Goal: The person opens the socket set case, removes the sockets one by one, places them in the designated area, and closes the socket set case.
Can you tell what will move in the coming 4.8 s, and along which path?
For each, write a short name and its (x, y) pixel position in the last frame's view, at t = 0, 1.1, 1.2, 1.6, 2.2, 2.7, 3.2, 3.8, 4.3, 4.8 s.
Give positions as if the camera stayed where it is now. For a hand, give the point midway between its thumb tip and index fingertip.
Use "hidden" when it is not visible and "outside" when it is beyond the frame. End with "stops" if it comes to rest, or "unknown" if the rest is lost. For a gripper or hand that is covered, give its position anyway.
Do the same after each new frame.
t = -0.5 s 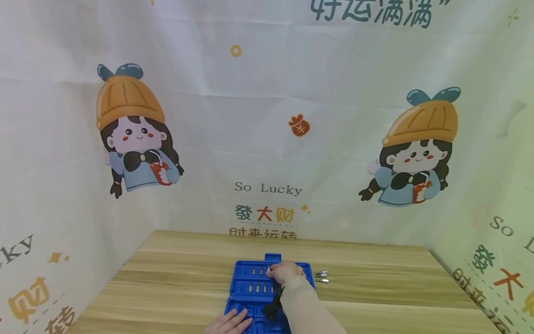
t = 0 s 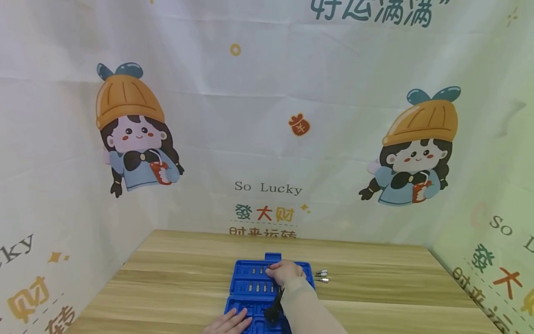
small chrome bit socket: (269, 269) (288, 260) (293, 261) (314, 268) (321, 278) stops
right hand: (262, 262) (282, 255) (286, 256) (308, 262) (316, 274) (316, 275) (315, 273) (275, 262) (258, 262) (256, 263)

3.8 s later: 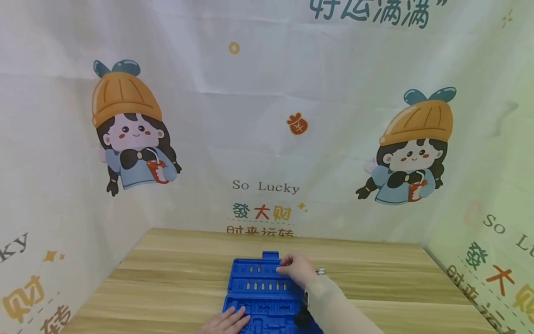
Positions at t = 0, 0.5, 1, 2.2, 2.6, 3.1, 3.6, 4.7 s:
small chrome bit socket: (259, 269) hidden hidden (260, 266) (270, 259) (295, 259) (316, 272) (318, 283)
right hand: (273, 261) (256, 260) (254, 262) (253, 257) (261, 254) (288, 254) (309, 264) (311, 277)

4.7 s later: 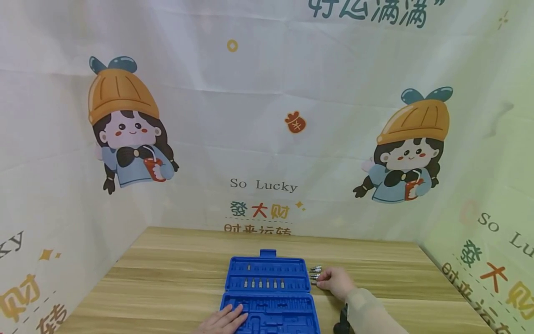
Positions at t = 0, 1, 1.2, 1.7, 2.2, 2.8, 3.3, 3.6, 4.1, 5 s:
small chrome bit socket: (249, 267) (249, 267) (249, 267) (249, 267) hidden hidden hidden (249, 264) (253, 261) (299, 262)
right hand: (309, 275) (288, 253) (275, 249) (254, 254) (245, 260) (246, 261) (244, 260) (244, 258) (246, 255) (293, 256)

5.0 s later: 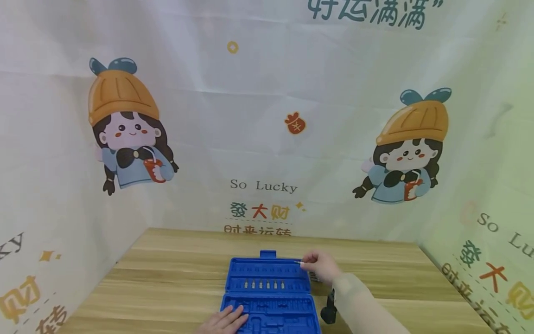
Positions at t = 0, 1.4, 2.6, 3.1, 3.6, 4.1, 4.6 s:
blue plastic socket case: (269, 296) (269, 296) (267, 283) stops
small chrome bit socket: (300, 263) (318, 283) stops
small chrome bit socket: (283, 286) (283, 286) (283, 286) (283, 286) (284, 278) (285, 272) (286, 265)
left hand: (242, 320) (242, 319) (240, 297) stops
right hand: (293, 257) (312, 275) (311, 275) (280, 259) (272, 263) stops

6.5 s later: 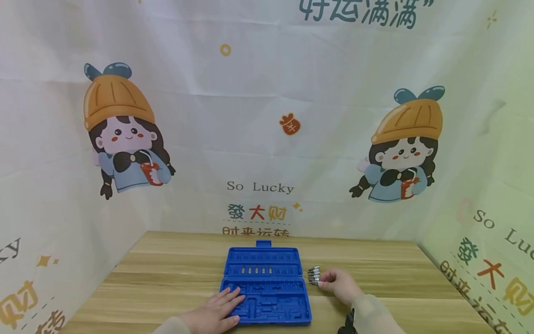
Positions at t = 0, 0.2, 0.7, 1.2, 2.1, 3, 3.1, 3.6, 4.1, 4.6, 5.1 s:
right hand: (310, 275) (311, 277) (310, 279) (312, 279) (290, 257) (264, 263) (264, 264) (264, 263) (264, 262) (264, 263) (267, 257)

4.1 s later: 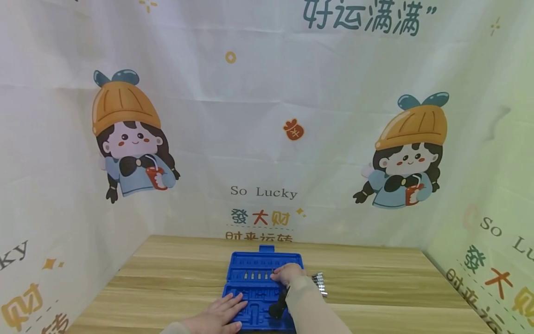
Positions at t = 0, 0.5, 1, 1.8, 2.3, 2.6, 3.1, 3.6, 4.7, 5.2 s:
small chrome bit socket: hidden hidden (276, 268) (299, 269) (313, 278) (322, 285) (322, 296) stops
right hand: (267, 267) (267, 268) (270, 262) (291, 263) (306, 270) (311, 278) (315, 288) (315, 289) (295, 267) (262, 264)

